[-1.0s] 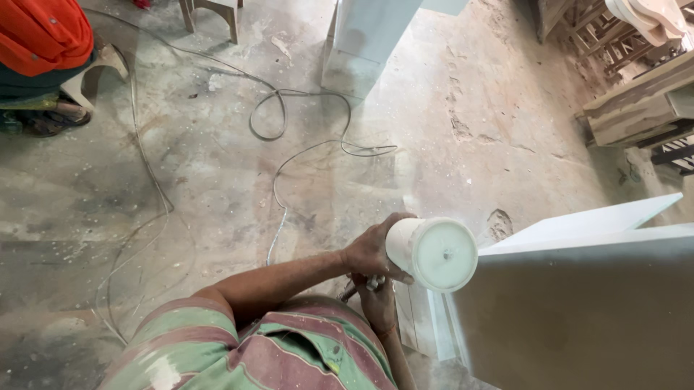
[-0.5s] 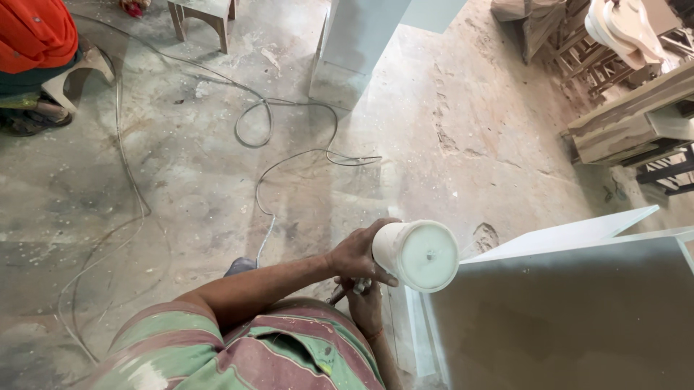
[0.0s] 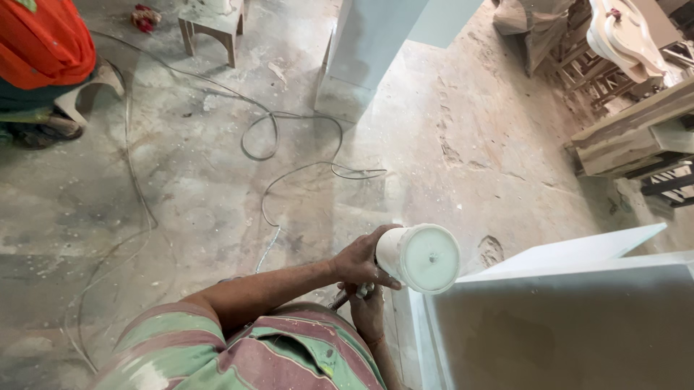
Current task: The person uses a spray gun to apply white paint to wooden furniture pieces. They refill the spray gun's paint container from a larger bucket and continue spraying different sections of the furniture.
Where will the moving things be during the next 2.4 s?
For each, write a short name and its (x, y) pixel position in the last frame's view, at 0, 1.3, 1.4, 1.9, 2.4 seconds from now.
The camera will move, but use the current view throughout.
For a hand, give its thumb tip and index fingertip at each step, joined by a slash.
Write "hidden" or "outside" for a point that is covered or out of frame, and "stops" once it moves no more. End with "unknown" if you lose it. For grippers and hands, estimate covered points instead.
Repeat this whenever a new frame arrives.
spray gun with white paint cup: (410, 260) (402, 262) (402, 260) (357, 208) (356, 216)
left hand: (396, 288)/(403, 227) (392, 291)/(396, 233) (392, 290)/(395, 232) (357, 240)/(352, 201) (355, 249)/(353, 207)
right hand: (351, 283)/(353, 272) (346, 293)/(350, 284) (345, 293)/(351, 283) (469, 247)/(494, 211) (481, 243)/(505, 173)

